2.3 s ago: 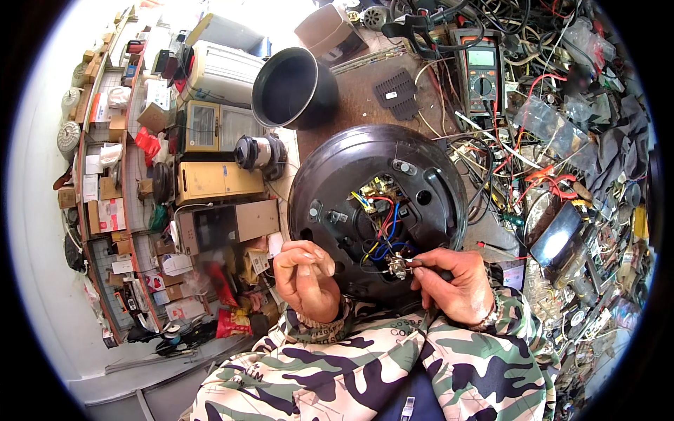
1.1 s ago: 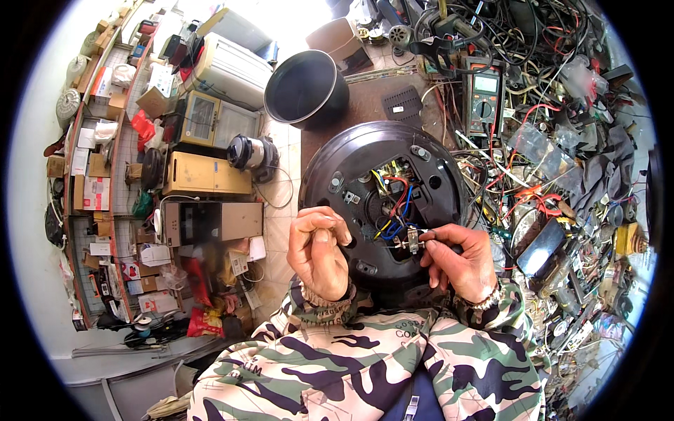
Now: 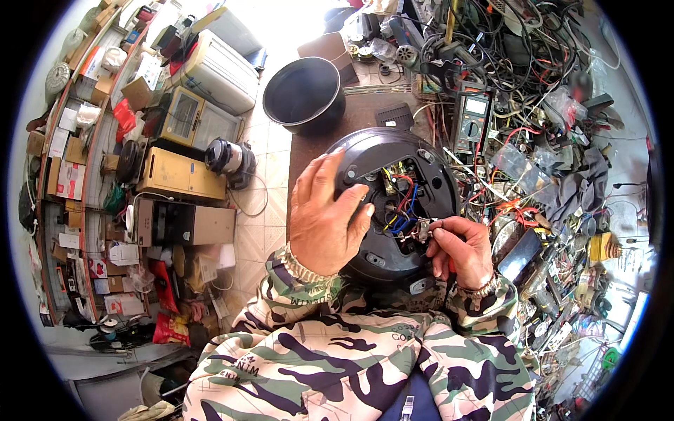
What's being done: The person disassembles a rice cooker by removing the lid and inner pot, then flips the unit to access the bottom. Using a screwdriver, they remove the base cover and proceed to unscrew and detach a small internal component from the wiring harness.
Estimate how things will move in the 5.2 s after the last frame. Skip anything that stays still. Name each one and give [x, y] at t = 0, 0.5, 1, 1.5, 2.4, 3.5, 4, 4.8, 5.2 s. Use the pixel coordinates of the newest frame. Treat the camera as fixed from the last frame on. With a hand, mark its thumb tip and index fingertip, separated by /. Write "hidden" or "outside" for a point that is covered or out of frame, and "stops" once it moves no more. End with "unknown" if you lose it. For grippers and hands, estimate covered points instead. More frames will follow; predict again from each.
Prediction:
small metal switch with wires: [422, 229] [415, 231] [412, 237] [411, 247] [423, 246] [414, 246] stops
screwdriver with black and red handle: [456, 238] [451, 239] [448, 243] [448, 251] [458, 253] [450, 251] stops
left hand: [361, 206]/[358, 186] [364, 197]/[358, 181] [364, 207]/[365, 194] [356, 212]/[352, 212] [333, 201]/[345, 190] [325, 198]/[337, 184] [320, 199]/[332, 187] [314, 200]/[329, 189] [313, 200]/[329, 191]
right hand: [439, 231]/[427, 231] [432, 232]/[421, 232] [430, 238]/[418, 237] [429, 248]/[417, 246] [438, 247]/[428, 246] [431, 246]/[419, 244] stops

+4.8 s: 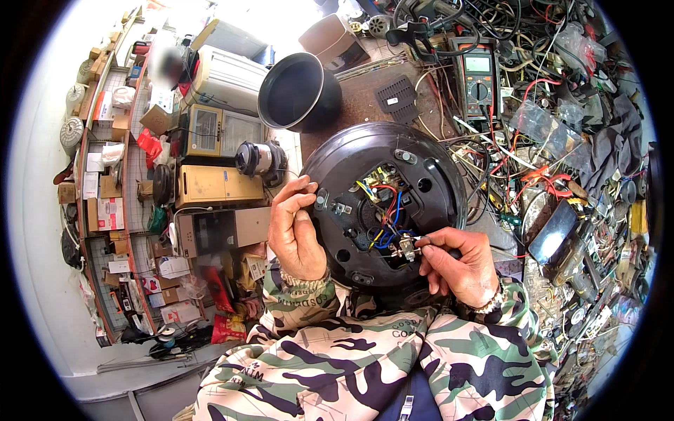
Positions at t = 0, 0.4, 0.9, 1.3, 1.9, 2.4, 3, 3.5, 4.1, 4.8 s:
small metal switch with wires: [408, 248] [406, 246] [405, 242] [394, 246] [402, 238] [403, 232] [418, 226] [419, 227] [403, 230] [383, 215]
screwdriver with black and red handle: [450, 253] [450, 250] [449, 247] [437, 250] [442, 239] [442, 234] [454, 229] [456, 228] [445, 231] [425, 227]
left hand: [296, 211]/[310, 197] [295, 211]/[310, 200] [300, 205]/[312, 195] [305, 209]/[318, 200] [310, 209]/[321, 201] [306, 201]/[318, 191] [313, 202]/[324, 191] [311, 202]/[319, 189] [305, 199]/[311, 185] [348, 214]/[346, 199]

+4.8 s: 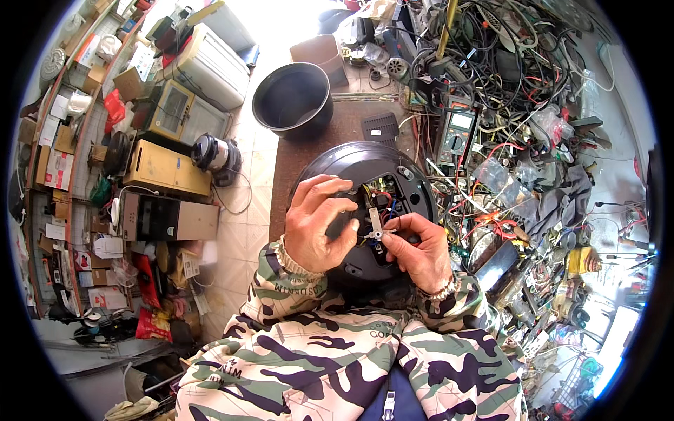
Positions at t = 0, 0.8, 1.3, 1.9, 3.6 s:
small metal switch with wires: [376, 225] [374, 226] [372, 229] [360, 225] [357, 225]
screwdriver with black and red handle: [411, 240] [405, 244] [400, 243] [396, 243] hidden
left hand: [348, 220]/[351, 206] [361, 231]/[370, 202] [360, 242]/[373, 209] [357, 239]/[357, 204] [354, 243]/[355, 203]
right hand: [383, 237]/[384, 230] [377, 240]/[383, 230] [372, 243]/[382, 228] [372, 246]/[375, 229] [379, 226]/[373, 219]

